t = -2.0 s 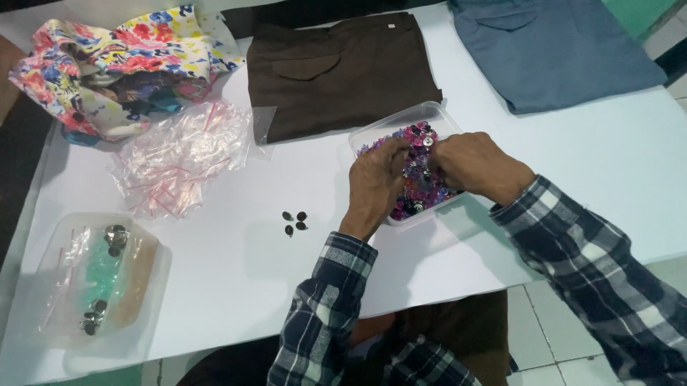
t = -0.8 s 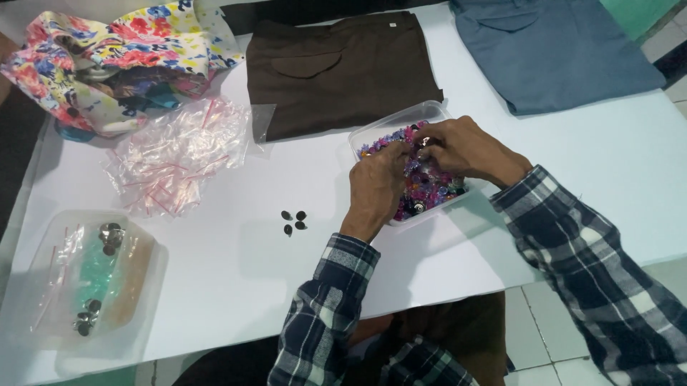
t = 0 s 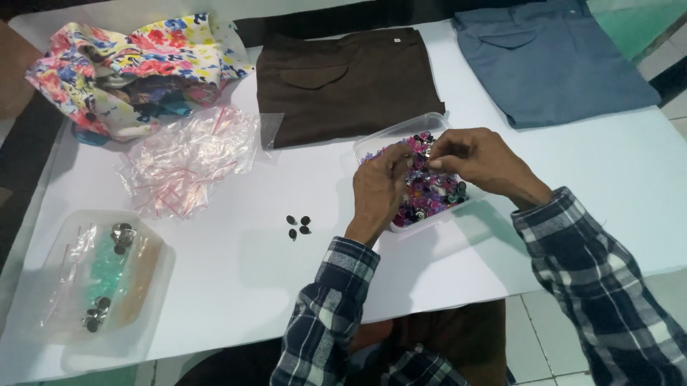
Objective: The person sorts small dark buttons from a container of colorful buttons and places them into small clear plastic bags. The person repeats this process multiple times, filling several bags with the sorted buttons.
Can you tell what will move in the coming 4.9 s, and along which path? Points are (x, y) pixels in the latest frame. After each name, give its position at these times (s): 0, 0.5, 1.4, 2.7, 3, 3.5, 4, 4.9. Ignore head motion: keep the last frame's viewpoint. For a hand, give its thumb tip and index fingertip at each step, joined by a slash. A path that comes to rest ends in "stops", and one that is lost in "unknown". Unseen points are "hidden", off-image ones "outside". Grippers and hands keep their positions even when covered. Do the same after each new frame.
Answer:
small dark button: hidden (414, 154) (302, 245) (296, 243) stops
small dark button: (428, 162) (419, 155) (303, 246) (304, 240) stops
left hand: (404, 162)/(410, 151) (409, 155)/(412, 142) (292, 251)/(295, 248) (295, 251)/(287, 242) (394, 203)/(397, 199) (394, 189)/(402, 187) (390, 186)/(399, 174) (398, 187)/(405, 182)
right hand: (434, 166)/(427, 160) (422, 157)/(417, 145) (311, 244)/(306, 241) (346, 247)/(345, 238) (446, 193)/(437, 187) (436, 170)/(427, 162) (424, 187)/(422, 180) (427, 161)/(417, 160)

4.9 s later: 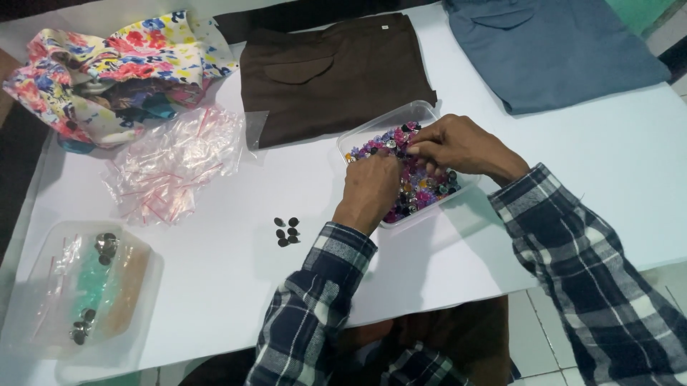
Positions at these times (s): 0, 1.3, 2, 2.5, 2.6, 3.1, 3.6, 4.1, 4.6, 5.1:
left hand: (389, 180)/(397, 175) (387, 171)/(395, 152) (382, 169)/(391, 148) (378, 174)/(394, 152) (378, 174)/(394, 152) (380, 179)/(395, 154) (400, 170)/(397, 147) (396, 167)/(406, 155) (402, 177)/(406, 155) (395, 169)/(407, 154)
right hand: (415, 152)/(405, 151) (436, 154)/(428, 151) (418, 167)/(407, 173) (433, 155)/(422, 155) (429, 150)/(417, 152) (414, 167)/(411, 170) (400, 152)/(408, 165) (425, 157)/(419, 165) (422, 157)/(410, 156) (425, 155)/(414, 155)

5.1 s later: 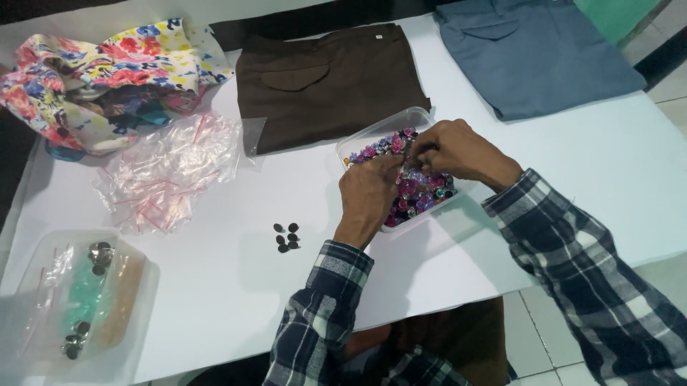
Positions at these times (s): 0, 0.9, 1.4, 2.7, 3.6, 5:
small dark button: hidden hidden hidden (398, 144) (287, 259) hidden
left hand: (392, 174)/(403, 159) (389, 169)/(398, 157) (387, 169)/(397, 156) (388, 158)/(398, 145) (281, 265)/(272, 250) (185, 234)/(155, 213)
right hand: (422, 160)/(411, 159) (409, 169)/(403, 157) (429, 160)/(419, 161) (417, 148)/(403, 138) (295, 255)/(294, 248) (163, 205)/(151, 191)

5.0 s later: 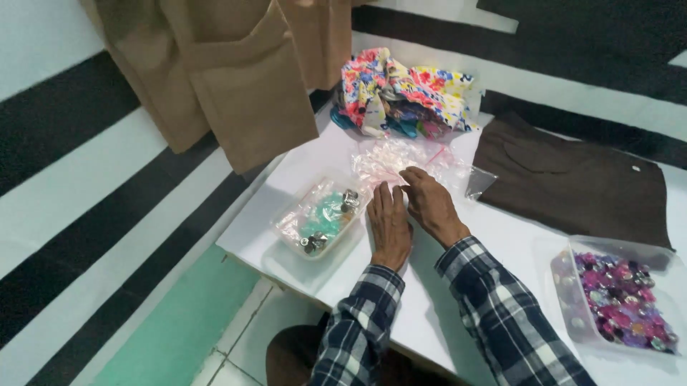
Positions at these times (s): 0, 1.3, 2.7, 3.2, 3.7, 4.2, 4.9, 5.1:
small clear plastic bag: (406, 178) (483, 180) (522, 201) (497, 226) (500, 218) (487, 225) (492, 230) (488, 233)
left hand: (400, 216)/(398, 189) (444, 184)/(408, 170) (498, 226)/(498, 206) (500, 235)/(499, 226) (484, 232)/(491, 219) (476, 232)/(481, 224) (486, 233)/(491, 224) (473, 228)/(483, 224)
right hand: (403, 187)/(398, 173) (484, 182)/(479, 177) (505, 219)/(528, 209) (505, 228)/(492, 226) (506, 232)/(499, 227) (506, 240)/(490, 233) (501, 237)/(498, 222) (499, 241)/(498, 233)

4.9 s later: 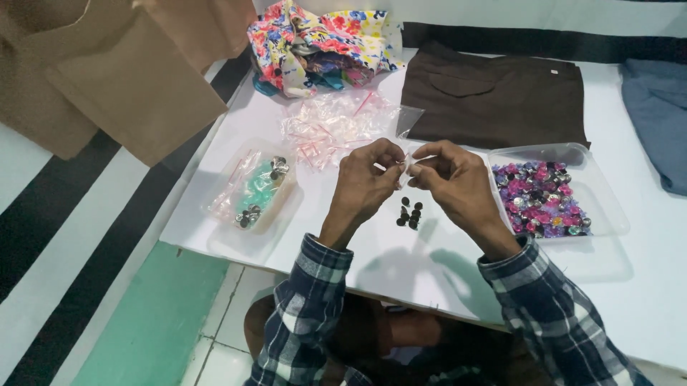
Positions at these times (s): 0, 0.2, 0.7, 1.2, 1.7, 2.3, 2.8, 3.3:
small clear plastic bag: (406, 165) (406, 170) (408, 176) (407, 174) (402, 174) (396, 175) (393, 179) (394, 183)
small dark button: (418, 206) (418, 206) (418, 206) (418, 206) (418, 206) (418, 206) (423, 186) (391, 172)
left hand: (402, 169)/(405, 160) (391, 168)/(400, 161) (388, 173)/(401, 169) (392, 172)/(403, 163) (389, 180)/(396, 174) (379, 170)/(394, 162) (380, 172)/(393, 165) (385, 173)/(399, 178)
right hand: (413, 170)/(409, 156) (417, 175)/(415, 167) (422, 182)/(406, 179) (414, 191)/(402, 182) (422, 180)/(410, 166) (430, 208)/(418, 196) (432, 191)/(424, 181) (408, 178)/(397, 174)

